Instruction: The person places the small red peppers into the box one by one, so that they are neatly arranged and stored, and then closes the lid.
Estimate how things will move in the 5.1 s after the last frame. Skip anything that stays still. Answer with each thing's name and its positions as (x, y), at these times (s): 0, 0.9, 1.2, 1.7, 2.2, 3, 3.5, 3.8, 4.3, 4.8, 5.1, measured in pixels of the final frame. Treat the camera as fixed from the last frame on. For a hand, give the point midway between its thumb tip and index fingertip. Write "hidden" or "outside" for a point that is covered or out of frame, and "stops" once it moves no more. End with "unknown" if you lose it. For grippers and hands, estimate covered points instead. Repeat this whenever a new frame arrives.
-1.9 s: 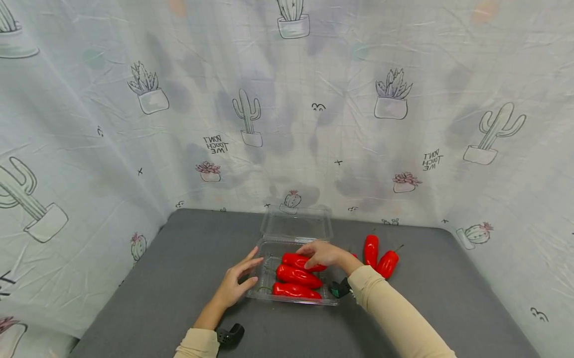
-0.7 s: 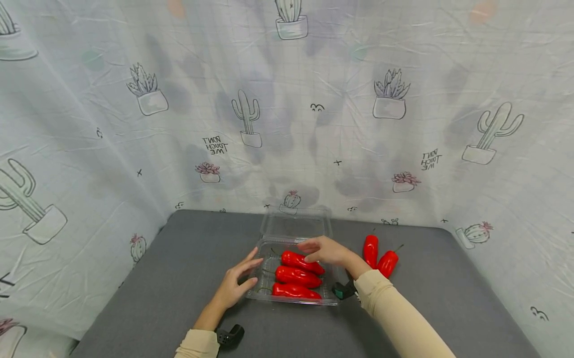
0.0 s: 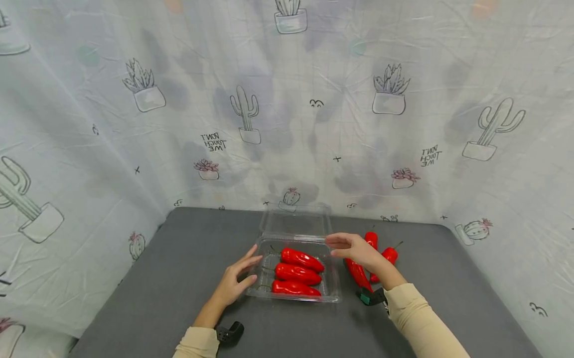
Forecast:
red pepper: (387, 259) (387, 259) (387, 259) (387, 259) (383, 262) (386, 265) (386, 264) (389, 264) (387, 259) (376, 255) (367, 256)
right hand: (326, 248) (361, 255) (375, 257) (391, 261) (391, 264) (389, 264) (390, 264) (393, 264) (391, 259) (378, 253) (369, 253)

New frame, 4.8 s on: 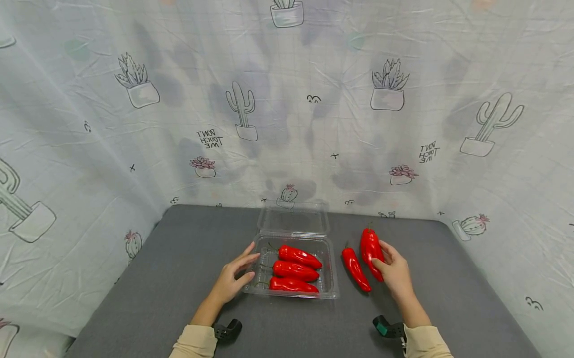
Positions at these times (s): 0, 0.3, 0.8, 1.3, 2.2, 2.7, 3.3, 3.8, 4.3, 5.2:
red pepper: (374, 254) (366, 254) (346, 255) (324, 255) (298, 269) (293, 278) (291, 282) (292, 280) (292, 276) (296, 269)
right hand: (376, 250) (367, 250) (346, 251) (323, 253) (293, 267) (286, 277) (284, 279) (284, 278) (286, 274) (293, 265)

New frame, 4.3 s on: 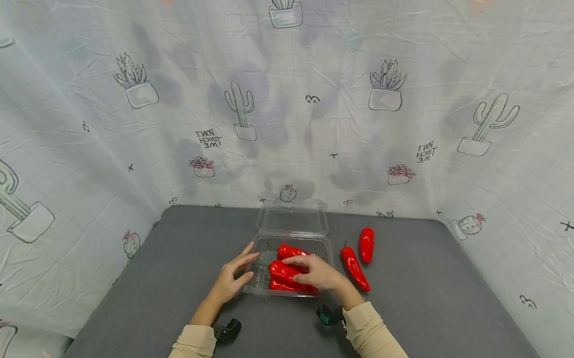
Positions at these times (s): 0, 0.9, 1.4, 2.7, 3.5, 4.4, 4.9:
right hand: (285, 273) (292, 264) (302, 258) (367, 242) (364, 242) (372, 244) (376, 246)

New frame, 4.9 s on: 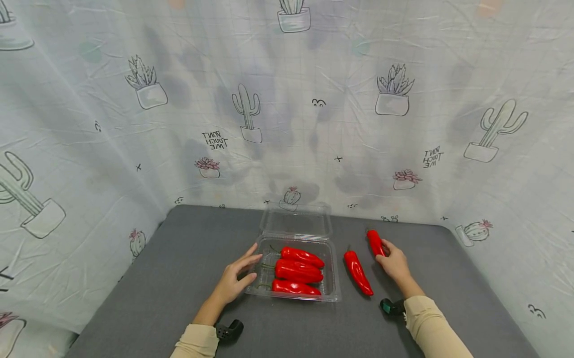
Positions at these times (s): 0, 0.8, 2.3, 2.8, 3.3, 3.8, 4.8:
red pepper: (377, 246) (372, 239) (320, 245) (305, 252) (299, 258) stops
right hand: (381, 250) (375, 241) (322, 248) (308, 255) (300, 261) stops

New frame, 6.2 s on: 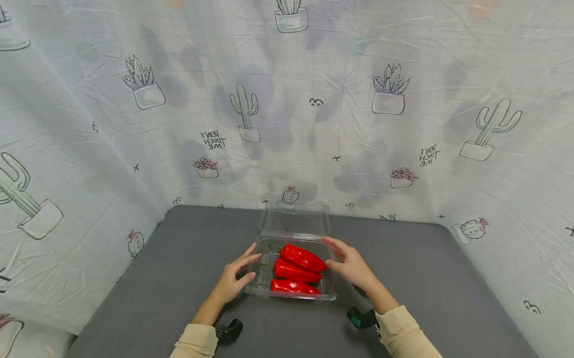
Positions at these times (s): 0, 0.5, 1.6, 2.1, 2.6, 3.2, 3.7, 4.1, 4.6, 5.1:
red pepper: (355, 268) (355, 268) (354, 269) (355, 266) (356, 261) (355, 253) (343, 246) (331, 243) (316, 241) (307, 242)
right hand: (321, 252) (346, 255) (352, 268) (354, 267) (355, 260) (353, 251) (341, 242) (328, 240) (312, 240) (304, 242)

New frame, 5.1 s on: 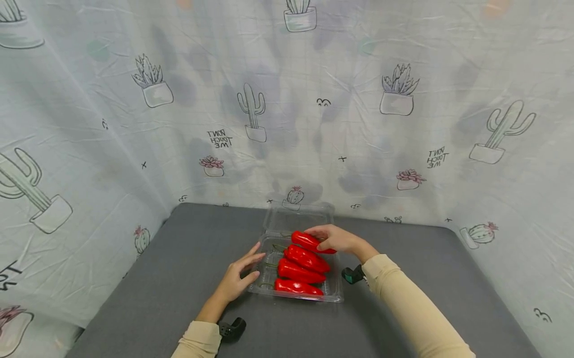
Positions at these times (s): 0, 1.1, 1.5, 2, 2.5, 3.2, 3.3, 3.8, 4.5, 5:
right hand: (308, 242) (305, 243) (305, 244) (305, 244) (303, 243) (308, 234) (310, 234) (325, 228) (337, 229) (334, 230)

